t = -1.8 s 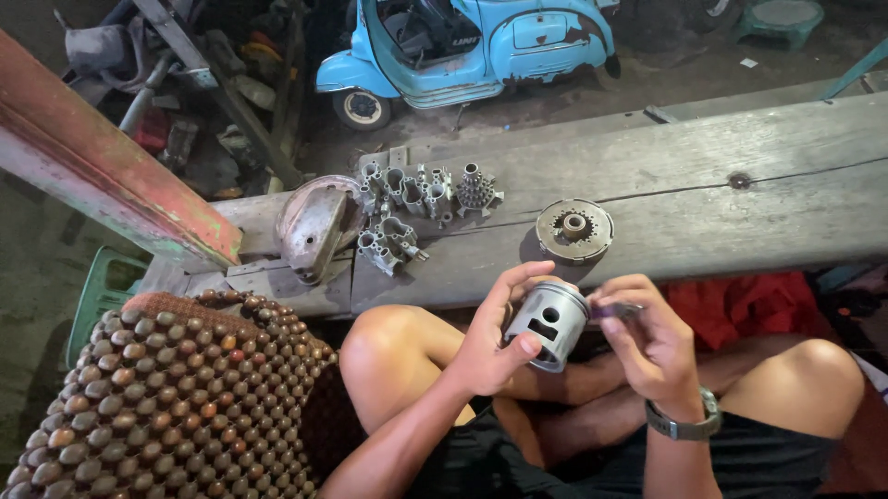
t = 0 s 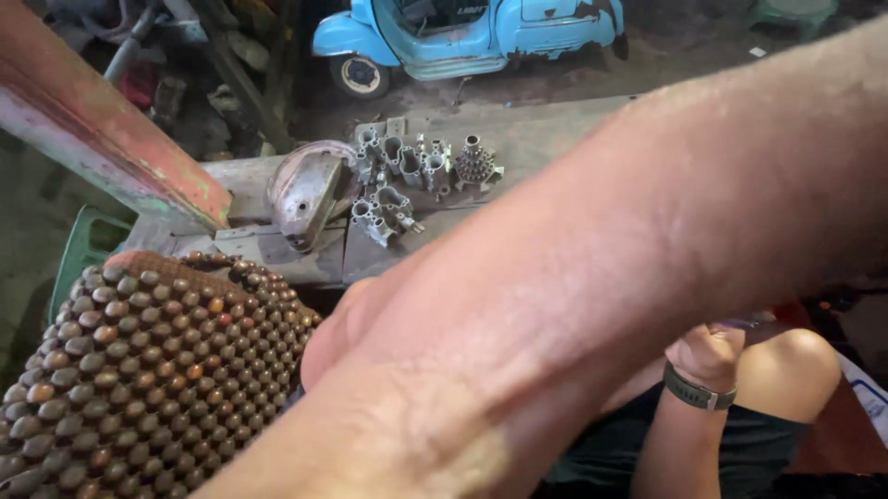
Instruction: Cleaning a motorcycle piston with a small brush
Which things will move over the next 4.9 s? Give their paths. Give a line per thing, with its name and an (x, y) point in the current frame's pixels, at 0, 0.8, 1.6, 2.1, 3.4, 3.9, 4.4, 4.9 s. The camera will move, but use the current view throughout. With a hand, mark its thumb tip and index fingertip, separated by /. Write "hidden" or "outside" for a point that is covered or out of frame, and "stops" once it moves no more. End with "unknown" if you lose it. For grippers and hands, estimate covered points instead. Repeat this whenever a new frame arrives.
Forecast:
silver motorcycle piston: hidden hidden (600, 290) (554, 282) (541, 277) stops
small purple brush: (742, 322) hidden (664, 308) (644, 292) (603, 283) (596, 287) (615, 278) (578, 300)
left hand: (346, 187)/(585, 66) (489, 123)/(730, 11) (571, 283)/(581, 239) (561, 311)/(555, 253) (568, 316)/(529, 252) (571, 316)/(527, 253) (556, 312)/(520, 238) (568, 310)/(530, 240)
right hand: (679, 327)/(688, 311) (791, 318)/(812, 303) (636, 308)/(655, 300) (626, 292)/(638, 285) (611, 288)/(608, 279) (601, 292)/(598, 283) (622, 286)/(620, 276) (590, 302)/(583, 291)

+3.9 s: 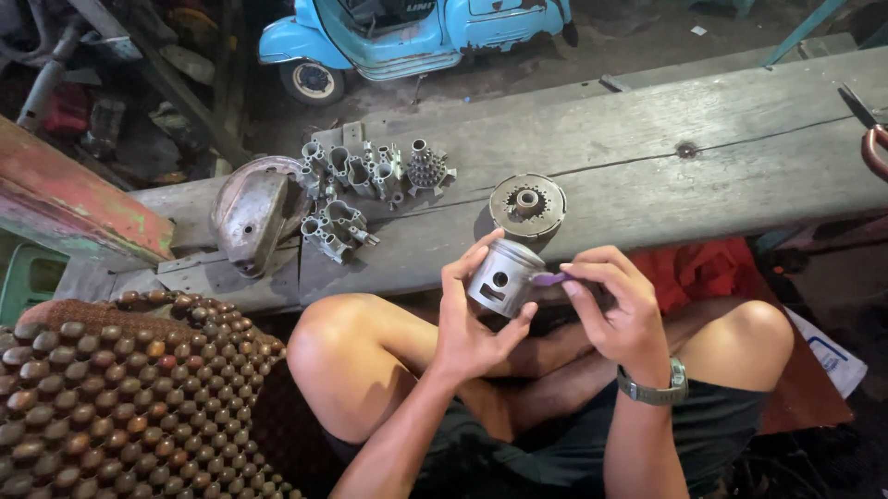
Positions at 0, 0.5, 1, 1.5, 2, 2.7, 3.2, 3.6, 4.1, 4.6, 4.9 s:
small purple brush: (561, 277) (578, 267) (544, 293) (563, 271) (545, 299) (544, 294) (550, 288) (550, 291) (550, 288) (553, 287) (559, 280)
right hand: (566, 282)/(562, 273) (586, 274)/(583, 264) (557, 293)/(548, 282) (573, 276)/(565, 267) (559, 296)/(552, 290) (559, 294)/(554, 286) (563, 289)/(556, 280) (564, 292)/(560, 285) (564, 287)/(560, 278) (568, 286)/(565, 278) (569, 283)/(565, 272)

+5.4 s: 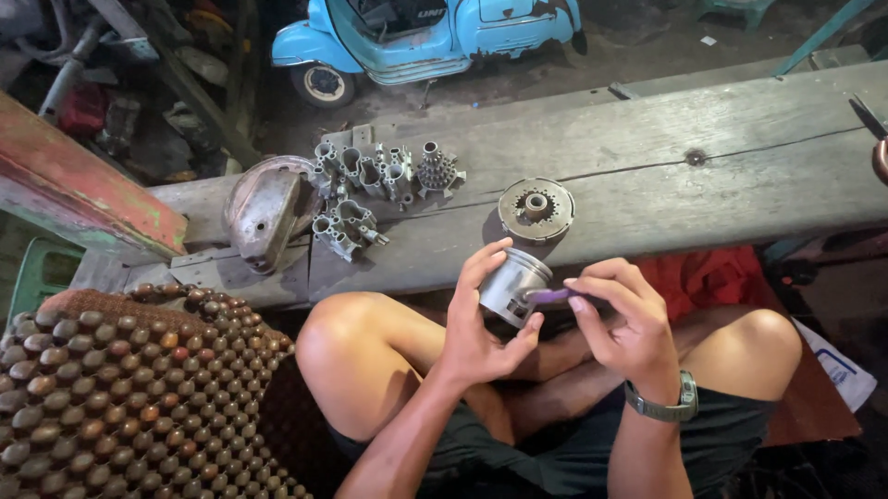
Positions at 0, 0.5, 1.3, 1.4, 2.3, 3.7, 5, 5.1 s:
small purple brush: (561, 295) (568, 287) (553, 295) (568, 280) (566, 285) (561, 292) (570, 280) (569, 285)
left hand: (543, 317)/(504, 253) (541, 316)/(504, 255) (539, 316)/(505, 256) (540, 317)/(506, 256) (542, 320)/(501, 264) (542, 319)/(507, 268) stops
right hand: (572, 296)/(569, 289) (581, 288)/(576, 281) (567, 295)/(563, 285) (584, 282)/(577, 272) (580, 285)/(573, 275) (575, 291)/(569, 282) (584, 287)/(578, 279) (583, 291)/(578, 283)

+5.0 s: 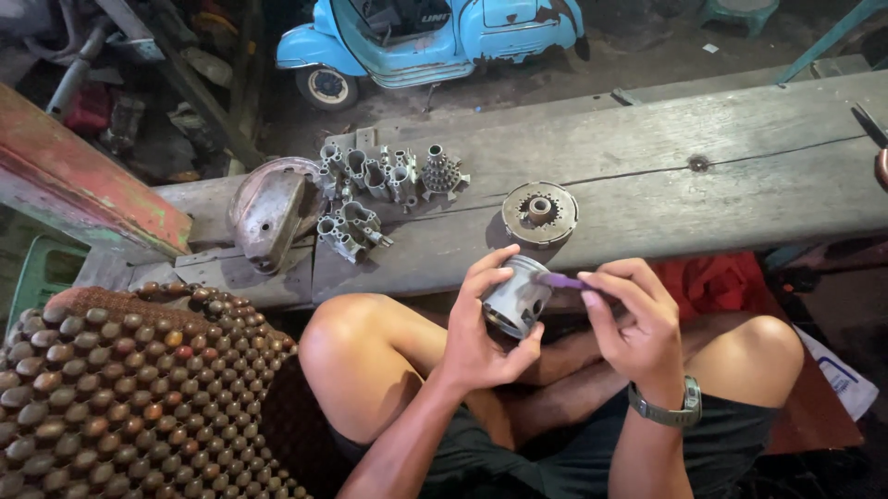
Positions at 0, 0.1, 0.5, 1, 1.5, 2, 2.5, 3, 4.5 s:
small purple brush: (573, 283) (572, 288) (575, 281) (560, 304) (565, 296) (577, 280) (575, 284) (564, 301) (547, 323)
right hand: (587, 289)/(581, 282) (586, 294)/(581, 286) (591, 289)/(587, 280) (575, 306)/(569, 299) (577, 302)/(572, 293) (593, 289)/(587, 280) (594, 293)/(588, 285) (584, 306)/(578, 295) (569, 319)/(561, 309)

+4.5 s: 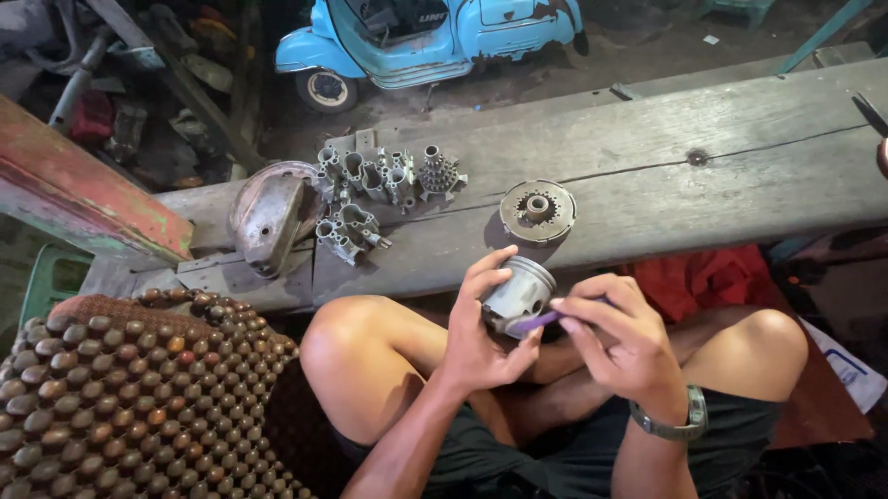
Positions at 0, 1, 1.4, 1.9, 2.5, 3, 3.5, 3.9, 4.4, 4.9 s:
silver motorcycle piston: (519, 294) (514, 292) (514, 293) (516, 293) (514, 293) (507, 285) (506, 281) (503, 280) (510, 286) (511, 285)
small purple brush: (542, 320) (568, 286) (566, 284) (572, 282) (560, 283) (559, 288) (535, 313) (538, 310) (560, 288) (553, 304)
left hand: (543, 326)/(510, 274) (540, 322)/(506, 268) (542, 321)/(509, 264) (544, 321)/(511, 264) (539, 319)/(507, 264) (522, 311)/(501, 265) stops
right hand: (564, 315)/(556, 306) (585, 286)/(578, 277) (584, 286)/(577, 276) (589, 281)/(579, 272) (578, 286)/(569, 276) (578, 290)/(571, 281) (551, 308)/(545, 301) (552, 309)/(547, 301) (577, 292)/(572, 283) (569, 307)/(563, 297)

